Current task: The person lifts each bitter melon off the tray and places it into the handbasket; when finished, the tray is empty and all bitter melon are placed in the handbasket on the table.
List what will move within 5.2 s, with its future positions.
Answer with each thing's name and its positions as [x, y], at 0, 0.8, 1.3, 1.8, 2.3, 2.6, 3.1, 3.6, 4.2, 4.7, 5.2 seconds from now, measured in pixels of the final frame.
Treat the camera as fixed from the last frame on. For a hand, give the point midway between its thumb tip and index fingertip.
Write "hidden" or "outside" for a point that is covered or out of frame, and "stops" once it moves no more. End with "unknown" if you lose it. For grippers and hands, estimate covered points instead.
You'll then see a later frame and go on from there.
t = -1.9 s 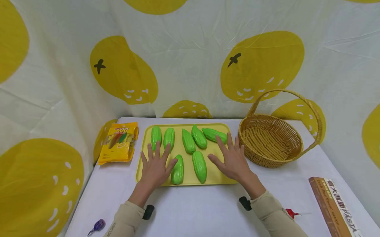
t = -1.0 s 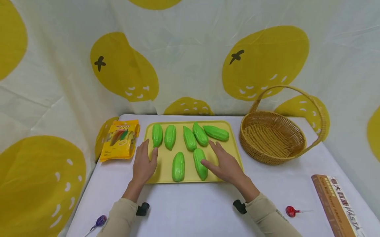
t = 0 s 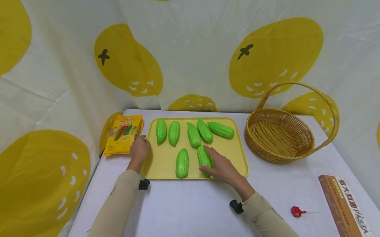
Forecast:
green bitter melon: [204, 161] [203, 159] [204, 159] [208, 154] [233, 140] [254, 131] [276, 126] [281, 129] [286, 132] [286, 136] [287, 136]
right hand: [206, 157] [204, 160] [204, 160] [209, 155] [235, 140] [259, 130] [280, 124] [285, 125] [289, 128] [291, 132] [291, 133]

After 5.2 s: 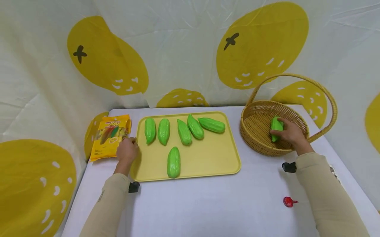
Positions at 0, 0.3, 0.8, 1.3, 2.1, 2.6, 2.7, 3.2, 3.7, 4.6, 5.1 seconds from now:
right hand: [281, 124] [282, 125] [282, 125] [283, 123] [258, 124] [229, 138] [223, 142] [198, 153] [184, 157] [175, 158] [172, 160]

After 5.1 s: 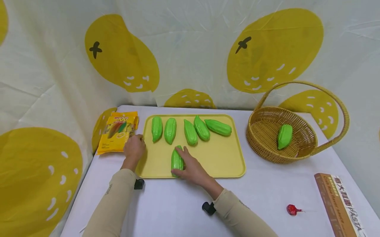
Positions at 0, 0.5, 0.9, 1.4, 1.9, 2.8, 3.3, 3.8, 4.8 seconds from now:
green bitter melon: [177, 161] [177, 161] [178, 162] [179, 158] [186, 150] [210, 136] [225, 131] [239, 128] [268, 129]
right hand: [177, 159] [177, 160] [177, 160] [178, 157] [187, 149] [214, 133] [230, 128] [244, 124] [273, 123]

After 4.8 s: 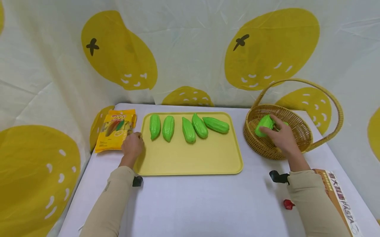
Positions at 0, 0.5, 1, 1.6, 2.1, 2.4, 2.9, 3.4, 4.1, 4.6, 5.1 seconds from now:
green bitter melon: [265, 126] [265, 130] [268, 133] [272, 134] [274, 136] [274, 136] stops
right hand: [270, 120] [270, 124] [272, 127] [277, 128] [279, 130] [279, 130] [280, 129] [281, 127] [253, 118] [233, 121] [226, 122]

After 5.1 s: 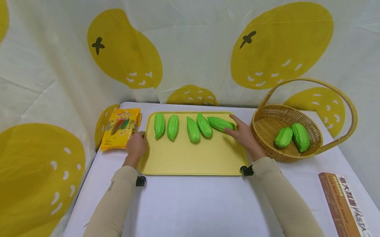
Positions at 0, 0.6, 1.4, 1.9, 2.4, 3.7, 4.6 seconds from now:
green bitter melon: [221, 124] [220, 124] [220, 123] [219, 120] [222, 116] [268, 122] [270, 128]
right hand: [232, 122] [228, 123] [228, 124] [228, 121] [231, 118] [278, 125] [278, 127]

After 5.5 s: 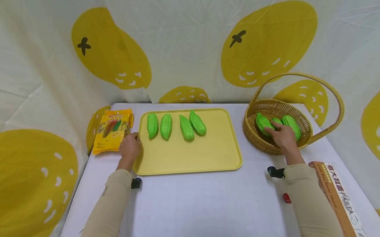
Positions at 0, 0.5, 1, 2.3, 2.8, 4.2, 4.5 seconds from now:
right hand: [273, 123] [272, 124] [271, 126] [264, 113] [244, 111] [206, 119] [203, 121]

